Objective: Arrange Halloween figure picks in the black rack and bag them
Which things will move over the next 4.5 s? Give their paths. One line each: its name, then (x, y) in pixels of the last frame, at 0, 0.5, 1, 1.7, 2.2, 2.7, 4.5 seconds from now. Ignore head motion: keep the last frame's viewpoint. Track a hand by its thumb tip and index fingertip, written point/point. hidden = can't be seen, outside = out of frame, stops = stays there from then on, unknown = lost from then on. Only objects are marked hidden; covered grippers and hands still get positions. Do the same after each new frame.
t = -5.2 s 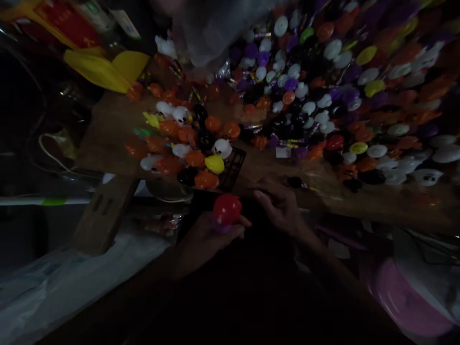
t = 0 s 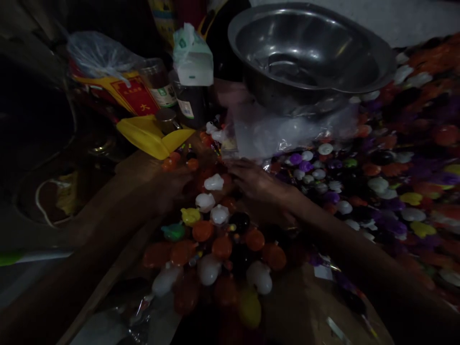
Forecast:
white ghost figure pick: hidden (313, 262) (287, 282) (279, 310) (266, 323) (266, 332) (266, 332)
orange pumpkin figure pick: hidden hidden outside outside outside outside (285, 264)
right hand: (233, 182)/(225, 182) (320, 263)/(311, 245) (288, 292)/(282, 280) (256, 306)/(249, 296) (255, 312)/(246, 303) (283, 314)/(271, 294) (270, 285)/(262, 282)

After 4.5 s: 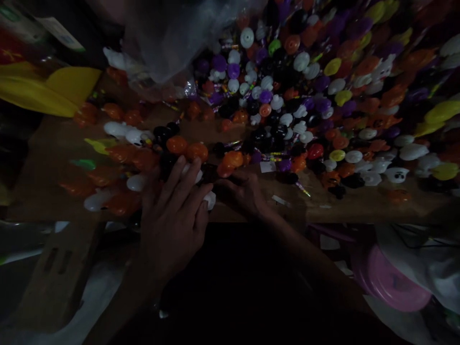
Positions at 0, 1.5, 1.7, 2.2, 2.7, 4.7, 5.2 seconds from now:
orange pumpkin figure pick: (230, 163) hidden hidden hidden hidden hidden (209, 179)
white ghost figure pick: (116, 59) hidden hidden hidden (127, 43) (220, 154) (217, 161)
orange pumpkin figure pick: hidden hidden hidden hidden (81, 36) (206, 217) (187, 79)
left hand: (204, 199)/(214, 187) (122, 92)/(112, 87) (134, 78)/(125, 75) (136, 82)/(129, 82) (89, 63)/(88, 63) (204, 204)/(222, 185) (218, 107)/(223, 116)
right hand: (216, 180)/(216, 184) (110, 61)/(107, 61) (143, 62)/(143, 59) unknown

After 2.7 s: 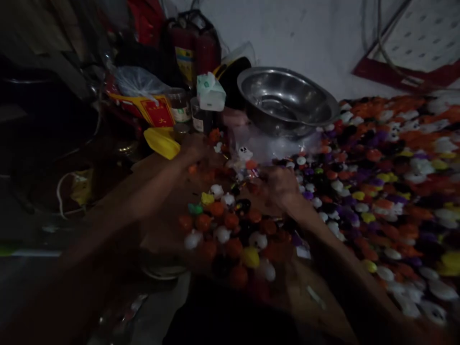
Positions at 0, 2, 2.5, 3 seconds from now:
white ghost figure pick: (244, 154) (277, 234) (273, 239) (273, 239)
orange pumpkin figure pick: (214, 137) (274, 296) (294, 201) outside
left hand: (209, 148)/(207, 146) (274, 282)/(284, 267) (309, 221)/(302, 220) outside
right hand: (251, 178)/(259, 183) (266, 240)/(265, 248) (266, 242)/(263, 250) (269, 248)/(263, 242)

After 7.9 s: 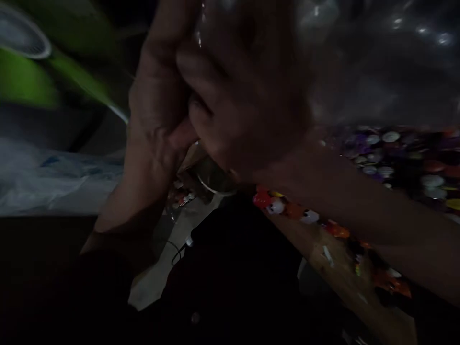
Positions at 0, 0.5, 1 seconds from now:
clear plastic bag: hidden (118, 210) (142, 243)

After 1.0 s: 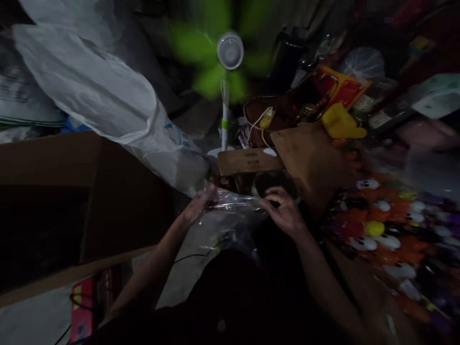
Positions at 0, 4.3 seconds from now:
left hand: (218, 186)/(225, 191) (210, 191)/(211, 190)
right hand: (258, 200)/(263, 203) (264, 212)/(263, 207)

